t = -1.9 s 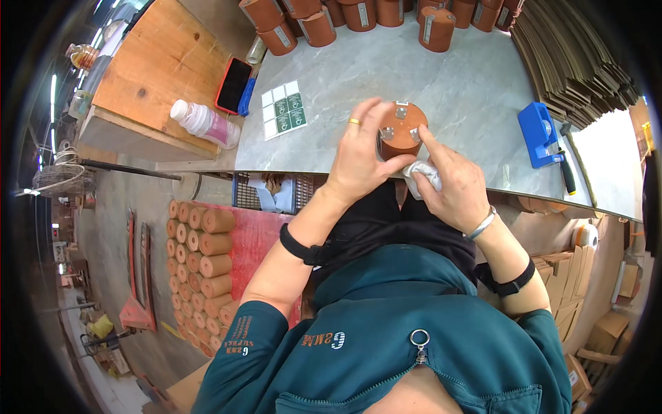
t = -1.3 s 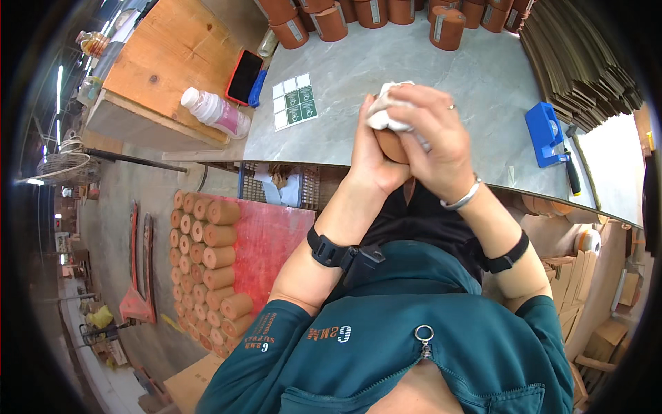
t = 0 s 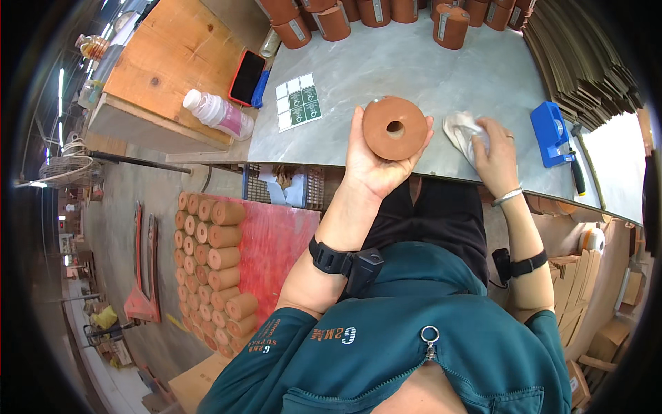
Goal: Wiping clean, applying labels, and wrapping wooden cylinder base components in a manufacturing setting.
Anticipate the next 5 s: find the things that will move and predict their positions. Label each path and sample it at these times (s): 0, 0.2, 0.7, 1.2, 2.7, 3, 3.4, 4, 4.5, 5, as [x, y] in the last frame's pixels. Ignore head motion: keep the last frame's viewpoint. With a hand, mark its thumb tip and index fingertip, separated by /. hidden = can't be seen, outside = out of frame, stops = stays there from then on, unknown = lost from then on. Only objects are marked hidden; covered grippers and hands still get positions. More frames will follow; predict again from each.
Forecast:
brown wooden cylinder with metal clips: [395, 128] [394, 129] [400, 139] [410, 125] [399, 102] stops
white cloth: [464, 135] [461, 131] [398, 118] [416, 81] [391, 168] [346, 173] [349, 165] [365, 169] [353, 183] [355, 200]
left hand: [367, 106]/[399, 105] [360, 110]/[396, 105] [375, 104]/[413, 97] [376, 105]/[416, 102] [357, 151]/[360, 149] [309, 144]/[317, 143] [317, 141]/[327, 142] [341, 181]/[343, 168] [333, 185]/[351, 177] [334, 189]/[363, 179]
right hand: [479, 134]/[482, 118] [476, 146]/[474, 119] [403, 123]/[407, 110] [409, 83]/[418, 60] [407, 151]/[423, 150] [368, 199]/[373, 145] [363, 186]/[368, 143] [409, 139]/[398, 142] [403, 159]/[388, 138] [359, 216]/[347, 163]

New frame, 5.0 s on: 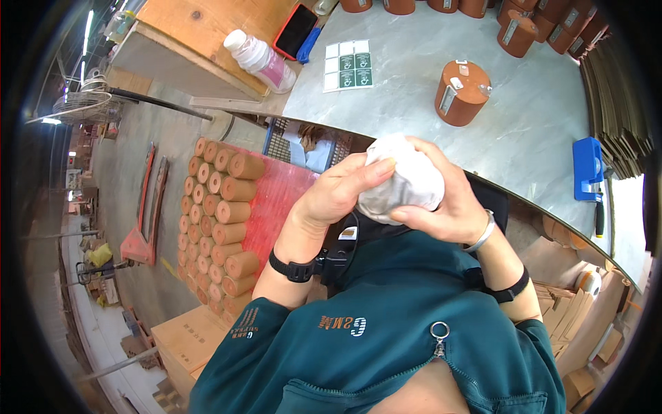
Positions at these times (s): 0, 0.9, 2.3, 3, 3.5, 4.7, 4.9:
white cloth: [401, 180] [407, 142] [423, 158] [453, 152] [449, 182] [477, 153] [477, 155]
plastic bottle with pink label: [262, 61] [262, 61] [262, 61] [262, 62] [259, 57] [421, 129] [432, 127]
left hand: [384, 164]/[412, 160] [405, 160]/[409, 125] [413, 182]/[413, 145] [298, 79]/[265, 79] [289, 57]/[255, 73] [356, 155]/[383, 93] [357, 152]/[388, 89]
right hand: [403, 198]/[403, 139] [420, 153]/[434, 119] [424, 163]/[421, 144] [456, 150]/[463, 138] [453, 176]/[462, 162] [501, 149]/[472, 134] [508, 149]/[471, 137]

